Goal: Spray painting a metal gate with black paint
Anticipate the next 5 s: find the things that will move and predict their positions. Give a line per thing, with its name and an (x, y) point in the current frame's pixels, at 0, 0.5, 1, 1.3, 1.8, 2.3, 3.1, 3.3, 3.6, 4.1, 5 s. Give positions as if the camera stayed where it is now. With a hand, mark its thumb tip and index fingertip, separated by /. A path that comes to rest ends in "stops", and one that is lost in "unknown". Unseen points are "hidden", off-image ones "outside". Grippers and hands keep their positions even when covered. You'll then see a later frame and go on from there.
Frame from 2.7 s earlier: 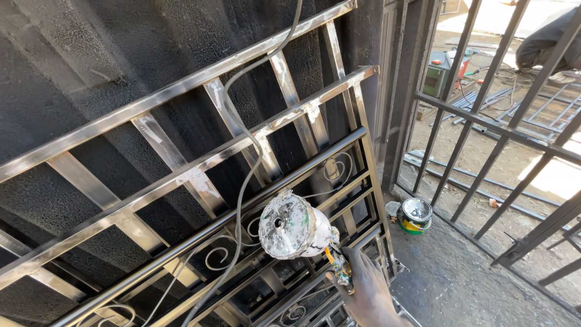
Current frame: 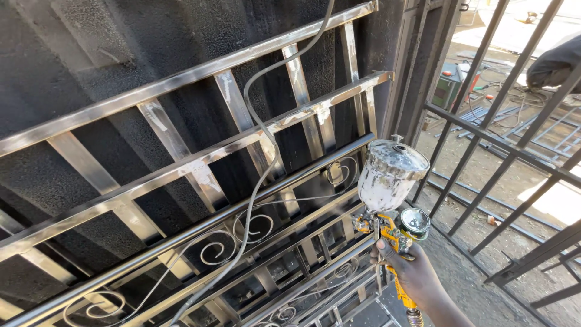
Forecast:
yellow spray gun with white paint cup: (386, 207) (343, 207) (304, 224) (305, 237) (331, 220) (311, 229) (307, 235) (298, 241) (290, 236) (295, 233) (300, 246)
long grey air hose: hidden hidden hidden (235, 232) (237, 237) (235, 240) (220, 254) (213, 268) (183, 287) (180, 310) outside
right hand: (380, 242)/(375, 251) (344, 251)/(336, 247) (309, 267)/(306, 272) (312, 280)/(310, 277) (333, 263)/(330, 267) (317, 274)/(315, 275) (312, 284)/(304, 276) (306, 284)/(305, 296) (295, 283)/(293, 291) (301, 276)/(299, 288) (312, 287)/(311, 296)

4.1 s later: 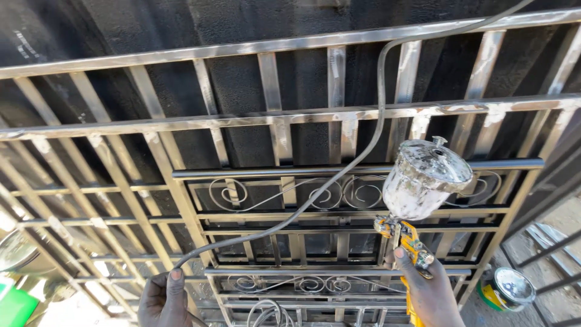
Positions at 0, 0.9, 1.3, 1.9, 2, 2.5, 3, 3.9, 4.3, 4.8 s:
yellow spray gun with white paint cup: (410, 211) (408, 225) (394, 223) (372, 196) (381, 195) (490, 195) (546, 199) (269, 204) (266, 199) (267, 194)
long grey air hose: (289, 221) (311, 258) (273, 235) (202, 213) (205, 211) (231, 222) (270, 233) (152, 221) (139, 214) (159, 206)
left hand: (174, 269)/(176, 285) (188, 324)/outside (136, 291)/(142, 305) (82, 253)/(83, 269) (87, 251)/(89, 265) (105, 263)/(101, 280) (153, 267)/(152, 279) (54, 256)/(55, 271) (59, 245)/(54, 262) (87, 232)/(85, 244)
right hand: (399, 249)/(391, 259) (405, 265)/(397, 273) (394, 259)/(382, 265) (367, 212)/(364, 215) (373, 208)/(375, 213) (472, 206)/(473, 216) (522, 209)/(533, 222) (262, 224)/(266, 228) (258, 217)/(264, 234) (263, 215)/(265, 230)

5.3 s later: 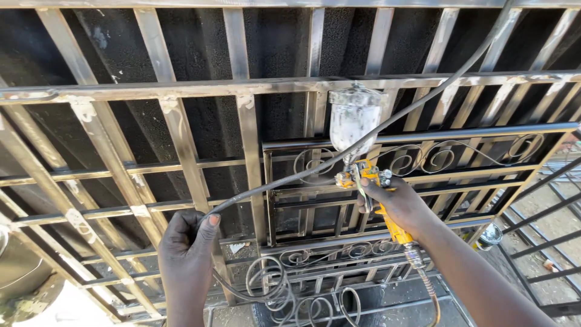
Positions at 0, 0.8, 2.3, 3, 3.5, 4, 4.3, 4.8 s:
yellow spray gun with white paint cup: (359, 159) (404, 170) (381, 186) (383, 183) (368, 188) (365, 178) (353, 188) (379, 192)
long grey air hose: (295, 177) (285, 170) (272, 162) (274, 162) (273, 161) (270, 162) (269, 165) (276, 165)
left hand: (214, 215)/(207, 232) (200, 208)/(195, 221) (177, 203)/(174, 213) (181, 203)/(179, 217) (180, 203)/(177, 217) (180, 206)/(174, 222) (175, 208)/(172, 224) (186, 205)/(177, 220)
right hand: (361, 182)/(357, 192) (388, 201)/(379, 215) (371, 222)/(367, 240) (367, 221)/(361, 230) (359, 227)/(355, 228) (350, 216)/(345, 222) (343, 224)/(340, 234) (366, 224)/(361, 236)

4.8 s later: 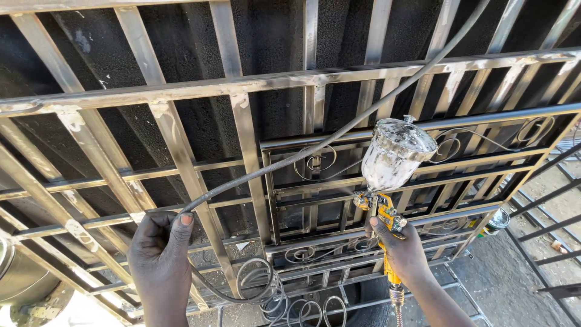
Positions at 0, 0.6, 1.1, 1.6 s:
yellow spray gun with white paint cup: (386, 186) (443, 162) (492, 151) (483, 166)
long grey air hose: (277, 165) (281, 163) (286, 162) (290, 162)
left hand: (186, 214)/(178, 230) (190, 211)/(184, 225) (192, 205)/(186, 217) (196, 203)/(190, 213)
right hand: (374, 220)/(369, 232) (419, 190)/(410, 206) (462, 174)/(452, 182) (458, 192)/(452, 196)

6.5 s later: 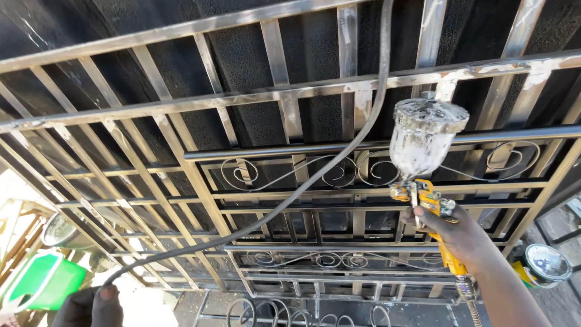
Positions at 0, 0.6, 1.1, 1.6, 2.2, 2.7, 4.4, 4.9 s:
yellow spray gun with white paint cup: (421, 174) (448, 174) (396, 187) (353, 222) (342, 244) (316, 226) (432, 188) (237, 135)
long grey air hose: (263, 221) (262, 226) (245, 233) (225, 233) (223, 231) (202, 232) (91, 186) (51, 184)
left hand: (107, 285)/(110, 296) (124, 273)/(124, 286) (119, 280)/(119, 292) (96, 278)/(99, 291) (82, 283)/(87, 297) (94, 272)/(95, 290) (23, 213)/(23, 223) outside
right hand: (419, 210)/(419, 210) (438, 206)/(437, 208) (394, 227)/(389, 224) (350, 260)/(352, 266) (342, 279)/(342, 284) (304, 262)/(301, 278) (409, 206)/(408, 220) (231, 159)/(241, 166)

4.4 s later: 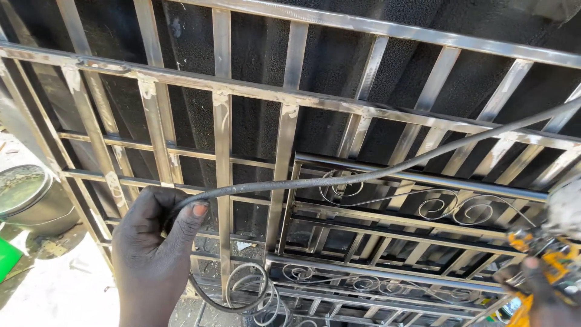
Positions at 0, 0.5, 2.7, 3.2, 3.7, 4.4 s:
yellow spray gun with white paint cup: (554, 241) (443, 160) outside outside outside (440, 232)
long grey air hose: (295, 183) (284, 176) hidden hidden (394, 204) (346, 203)
left hand: (202, 202)/(191, 215) (183, 201)/(168, 217) unknown
right hand: (528, 253)/(513, 264) (432, 183)/(421, 189) outside outside (578, 288)/(567, 278) (411, 266)/(405, 259)

